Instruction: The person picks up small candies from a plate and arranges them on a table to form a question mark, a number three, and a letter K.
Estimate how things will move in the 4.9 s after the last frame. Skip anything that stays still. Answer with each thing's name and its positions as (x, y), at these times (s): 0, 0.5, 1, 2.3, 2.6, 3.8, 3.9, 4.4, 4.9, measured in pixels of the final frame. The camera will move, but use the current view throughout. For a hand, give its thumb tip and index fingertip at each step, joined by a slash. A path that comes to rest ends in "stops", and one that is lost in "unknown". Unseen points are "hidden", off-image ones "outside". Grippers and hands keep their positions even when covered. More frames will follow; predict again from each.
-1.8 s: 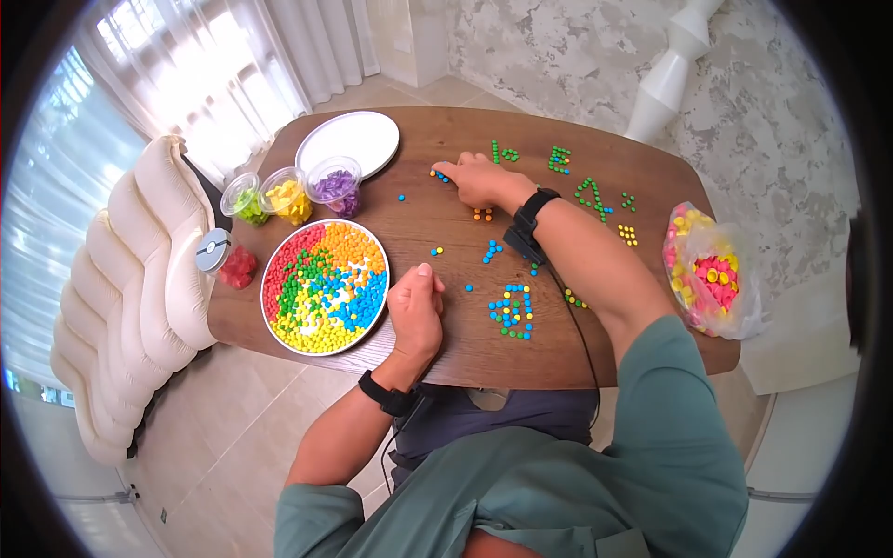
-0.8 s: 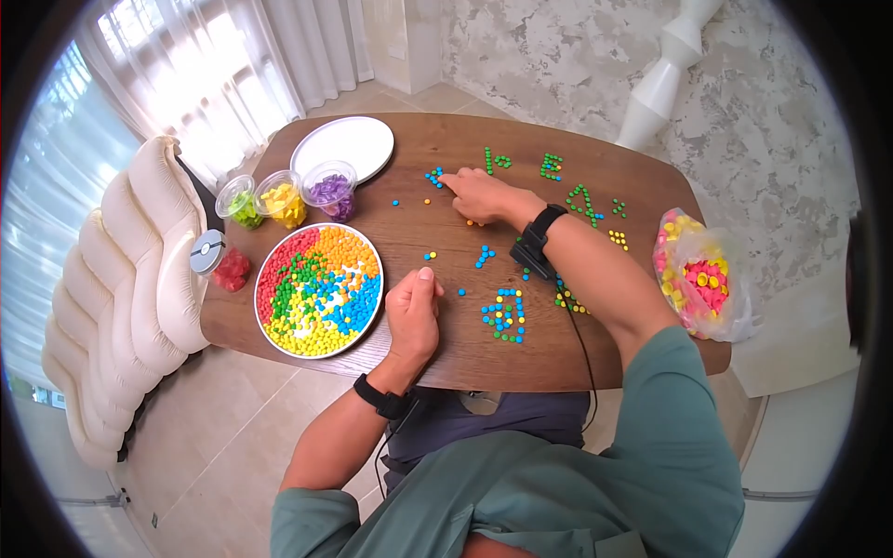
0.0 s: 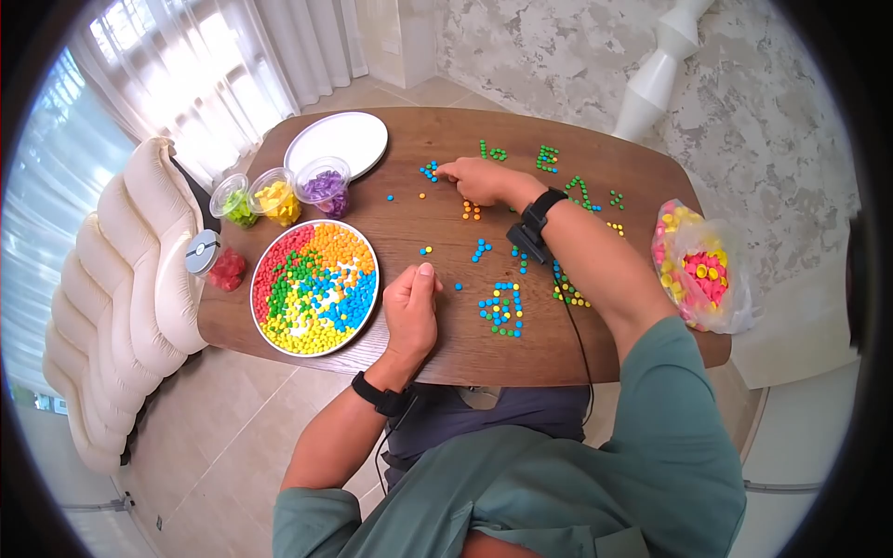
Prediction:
right hand: (460, 184)/(437, 178) (456, 188)/(430, 174) (458, 184)/(431, 172) (464, 197)/(434, 184) (458, 190)/(430, 171) (463, 203)/(435, 192) (461, 200)/(435, 188) (431, 159)/(427, 160) (436, 153)/(436, 153)

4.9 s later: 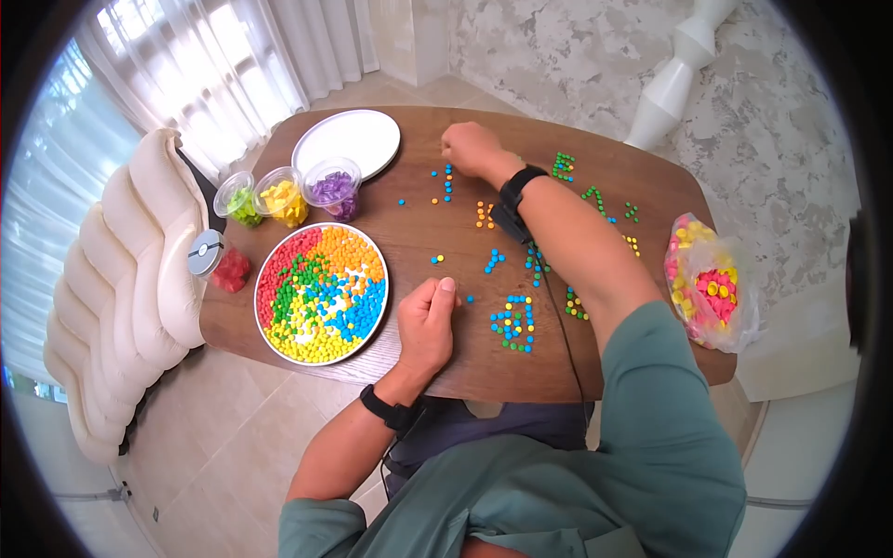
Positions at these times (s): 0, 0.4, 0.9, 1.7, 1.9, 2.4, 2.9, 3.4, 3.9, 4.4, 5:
blue candy: (434, 174) (434, 174) (434, 174) (459, 166) (460, 173) (456, 175) (451, 178) (451, 178) hidden hidden hidden
right hand: (450, 157)/(450, 157) (456, 173)/(457, 171) (453, 164)/(450, 164) (463, 160)/(461, 163) (463, 172)/(461, 171) (405, 192)/(404, 187) (374, 305)/(357, 292) (352, 273)/(340, 270) (424, 189)/(418, 183) (448, 224)/(445, 220) (441, 218)/(436, 214)

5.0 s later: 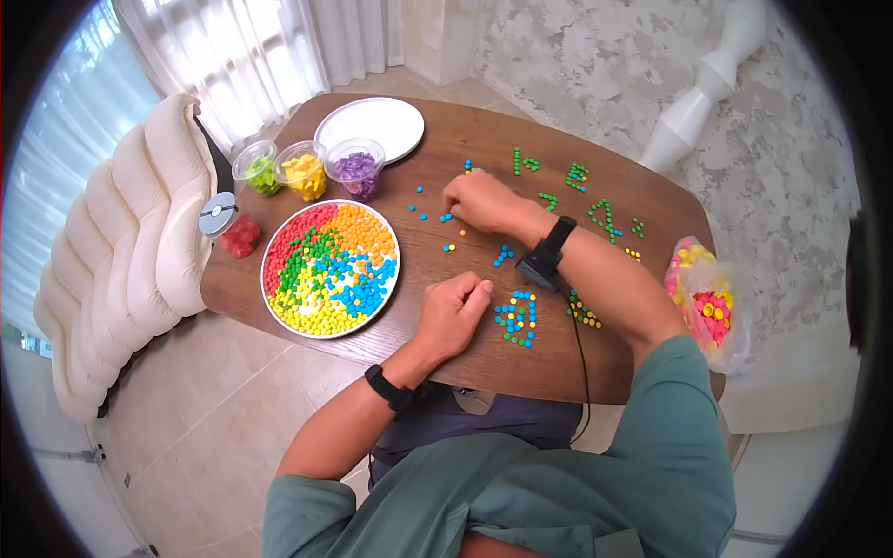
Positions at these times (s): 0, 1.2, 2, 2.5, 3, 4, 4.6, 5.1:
right hand: (457, 209)/(452, 205) (483, 173)/(475, 166) (487, 180)/(468, 170) (487, 180)/(469, 171) (489, 179)/(469, 172) (492, 181)/(469, 172) (491, 183)/(469, 173) (493, 186)/(469, 180)

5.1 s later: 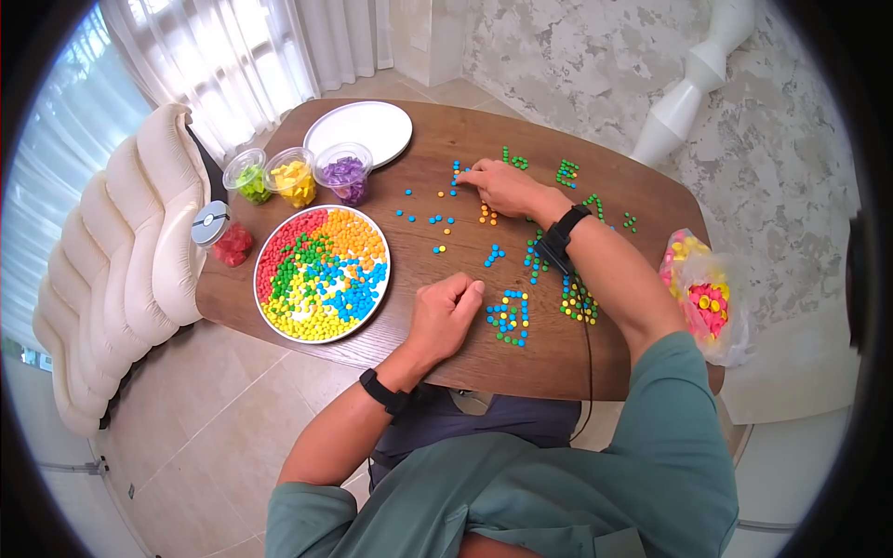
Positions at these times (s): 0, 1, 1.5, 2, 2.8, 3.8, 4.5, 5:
right hand: (482, 186)/(458, 181) (482, 193)/(455, 190) (483, 194)/(459, 183) (483, 195)/(455, 186) (490, 184)/(468, 168) (476, 170)/(476, 170) (441, 184)/(435, 181) (408, 196)/(412, 193)

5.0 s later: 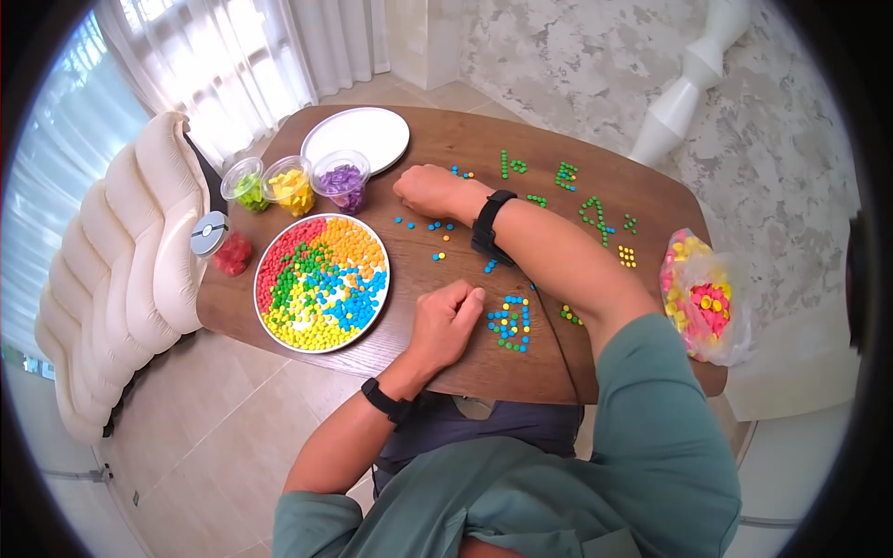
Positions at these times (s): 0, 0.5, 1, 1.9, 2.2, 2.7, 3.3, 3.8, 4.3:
blue candy: (400, 197) (471, 175) (465, 183) hidden hidden hidden hidden hidden hidden
right hand: (407, 203)/(411, 200) (476, 171)/(474, 172) (464, 181)/(468, 183) (467, 189)/(462, 187) (464, 191)/(456, 186) (453, 190)/(450, 188) (470, 190)/(458, 188) stops

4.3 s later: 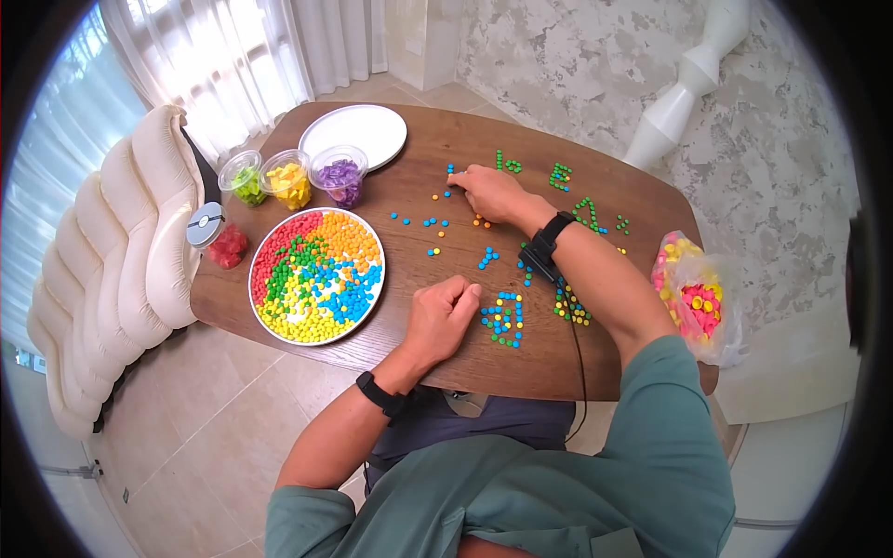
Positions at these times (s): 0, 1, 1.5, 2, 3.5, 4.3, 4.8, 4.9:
right hand: (470, 191)/(451, 184) (474, 200)/(451, 188) (476, 199)/(454, 187) (474, 199)/(453, 188) (475, 202)/(456, 188) (449, 212)/(438, 198) (399, 218)/(397, 214) (397, 216)/(399, 215)

